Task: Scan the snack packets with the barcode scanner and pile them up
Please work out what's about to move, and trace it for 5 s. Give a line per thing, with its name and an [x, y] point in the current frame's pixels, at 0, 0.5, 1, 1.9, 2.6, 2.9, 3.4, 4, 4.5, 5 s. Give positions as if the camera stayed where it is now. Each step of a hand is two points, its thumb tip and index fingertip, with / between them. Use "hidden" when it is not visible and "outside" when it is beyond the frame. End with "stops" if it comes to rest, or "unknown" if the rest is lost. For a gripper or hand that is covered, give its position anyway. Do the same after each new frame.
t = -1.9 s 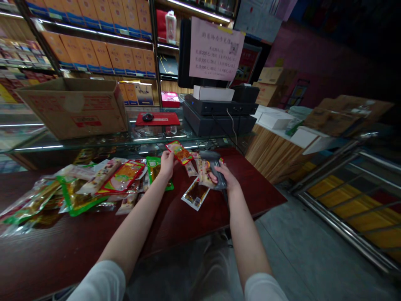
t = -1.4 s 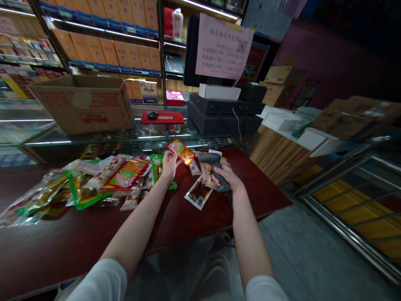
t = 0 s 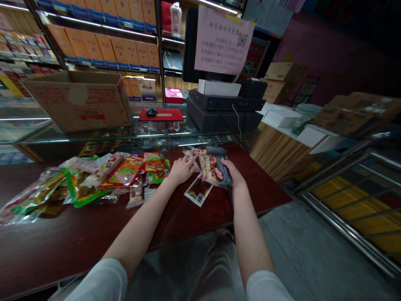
gray barcode scanner: [221, 163] [219, 163] [216, 164] [233, 159] [229, 162] [228, 162] [219, 164] [220, 163] [218, 164] [222, 162]
pale nougat bar: [190, 159] [180, 151] [185, 149] [158, 152] [160, 149] [158, 149] [165, 151] [150, 155] [139, 162] [141, 164]
green-edged snack packet: [157, 174] [157, 174] [157, 174] [157, 174] [157, 174] [157, 174] [157, 174] [154, 179] [131, 190] [129, 186]
left hand: [195, 167]/[196, 157] [180, 161]/[175, 146] [181, 160]/[177, 144] [168, 158]/[164, 151] [172, 154]/[168, 147] [169, 157]/[167, 154] [180, 168]/[177, 154] [173, 167]/[169, 158] [154, 180]/[153, 170] [201, 176]/[189, 164]
right hand: [221, 159]/[216, 162] [220, 159]/[215, 161] [213, 166]/[211, 164] [228, 158]/[228, 156] [223, 160]/[222, 158] [223, 160]/[222, 157] [215, 161]/[211, 159] [215, 162]/[212, 159] [214, 162]/[211, 159] [219, 159]/[215, 157]

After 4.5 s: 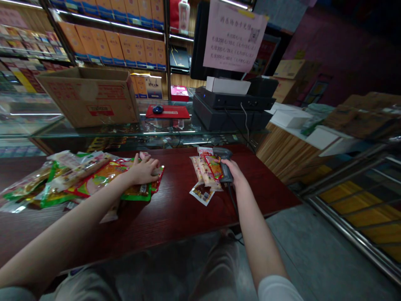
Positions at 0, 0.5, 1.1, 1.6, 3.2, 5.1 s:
pale nougat bar: [197, 169] [197, 167] [183, 161] [186, 165] [166, 144] hidden
left hand: [160, 177]/[159, 167] [207, 175]/[195, 162] [180, 163]/[178, 153] [192, 173]/[185, 163] [169, 154]/[160, 144] unknown
right hand: [220, 161]/[217, 158] [226, 159]/[222, 156] [225, 159]/[222, 156] [222, 160]/[220, 157] [221, 164]/[217, 162] [221, 166]/[216, 170]

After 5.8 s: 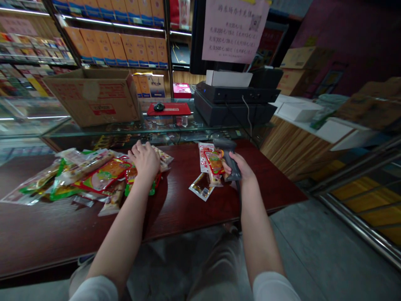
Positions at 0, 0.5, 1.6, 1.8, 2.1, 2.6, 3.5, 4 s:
gray barcode scanner: [229, 157] [238, 154] [217, 160] [218, 160] [218, 159] [221, 157] [236, 155] [234, 155]
pale nougat bar: [139, 150] [144, 158] [144, 158] [144, 158] [144, 158] hidden hidden hidden
white and red snack packet: [205, 154] [206, 155] [159, 162] [164, 163] [166, 168] [157, 165] [139, 161] [139, 161]
pale nougat bar: hidden [199, 146] [199, 146] [199, 146] [199, 146] [199, 146] [211, 147] [200, 142]
left hand: [158, 151]/[153, 146] [204, 158]/[202, 157] [167, 151]/[170, 153] [171, 153]/[172, 157] [177, 155]/[174, 162] unknown
right hand: [229, 153]/[223, 157] [238, 148]/[233, 151] [217, 159]/[213, 161] [218, 158]/[211, 161] [218, 160]/[212, 160] [221, 156]/[215, 157] [234, 150]/[230, 153] [232, 150]/[227, 154]

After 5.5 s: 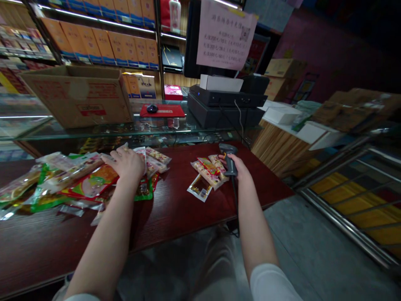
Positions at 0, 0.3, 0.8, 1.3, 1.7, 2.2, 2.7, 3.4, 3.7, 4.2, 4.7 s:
gray barcode scanner: [229, 158] [224, 161] [227, 157] [227, 159] [226, 156] [219, 161] [217, 161] [219, 158] [222, 158] stops
pale nougat bar: [122, 150] [122, 159] stops
small orange snack packet: [209, 167] [209, 167] [201, 174] [196, 171] [175, 153] [172, 152] [177, 155] [177, 153] [146, 140] [147, 161] [147, 161]
pale nougat bar: [206, 174] [206, 174] [206, 174] [206, 174] [206, 174] [206, 174] [206, 174] [206, 174] [206, 174] [201, 178] [186, 151]
left hand: [141, 154]/[135, 148] [191, 169]/[194, 158] [194, 178]/[196, 169] [193, 171]/[193, 170] [174, 156]/[174, 157] [174, 157]/[172, 151] [179, 159]/[179, 156] [175, 158]/[178, 151] [143, 148]/[145, 140] [187, 172]/[189, 161] [178, 156]/[175, 157]
right hand: [227, 155]/[222, 154] [221, 157]/[215, 157] [224, 155]/[221, 153] [223, 155]/[220, 154] [223, 154]/[221, 154] [216, 160]/[212, 162] [217, 161]/[210, 161] [217, 157]/[212, 158] [219, 156]/[213, 158] [223, 155]/[216, 157] [222, 155]/[216, 158]

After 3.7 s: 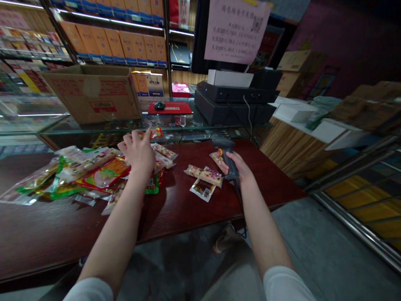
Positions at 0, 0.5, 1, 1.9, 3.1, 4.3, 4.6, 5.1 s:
gray barcode scanner: [228, 155] [232, 154] [231, 155] [227, 155] [228, 157] [226, 154] [227, 155] [219, 162]
small orange snack packet: [152, 134] [153, 154] stops
pale nougat bar: [204, 176] [206, 174] [191, 147] [182, 143] [133, 145] stops
white and red snack packet: [204, 187] [204, 187] [204, 187] [204, 187] [206, 173] [180, 146] [170, 151] [170, 151]
left hand: [150, 143]/[152, 135] [192, 168]/[195, 157] [183, 152]/[181, 153] [171, 144]/[178, 157] [200, 178]/[201, 168] [183, 160]/[180, 150] [173, 149]/[185, 148] [173, 150]/[184, 150]
right hand: [225, 153]/[219, 155] [230, 151]/[222, 154] [228, 152]/[222, 155] [224, 153]/[221, 155] [225, 155]/[221, 155] [223, 152]/[218, 154] [224, 154]/[218, 156] [217, 163]/[213, 162]

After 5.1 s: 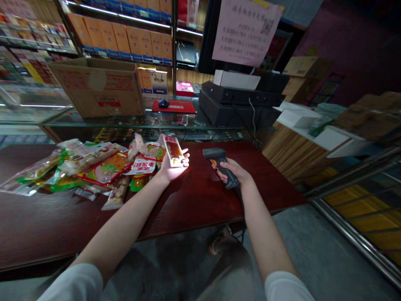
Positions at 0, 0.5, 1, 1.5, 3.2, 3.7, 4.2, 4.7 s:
gray barcode scanner: [222, 164] [231, 156] [227, 160] [235, 157] [225, 160] [200, 165] [159, 165] [109, 175]
white and red snack packet: [174, 150] [173, 141] [167, 153] stops
pale nougat bar: [219, 164] [219, 164] [219, 164] [204, 161] [153, 139] [167, 149] stops
left hand: [176, 148]/[187, 150] [170, 143]/[167, 139] [190, 161]/[193, 154] [202, 173]/[197, 166] [164, 151]/[158, 145] [205, 165]/[203, 163] [165, 165]/[166, 164] [111, 172]/[118, 174]
right hand: [221, 164]/[216, 163] [226, 154]/[222, 157] [222, 158]/[219, 158] [232, 153]/[228, 152] [224, 158]/[219, 159] [201, 167]/[200, 160] [179, 148]/[182, 143] [169, 157]/[172, 154]

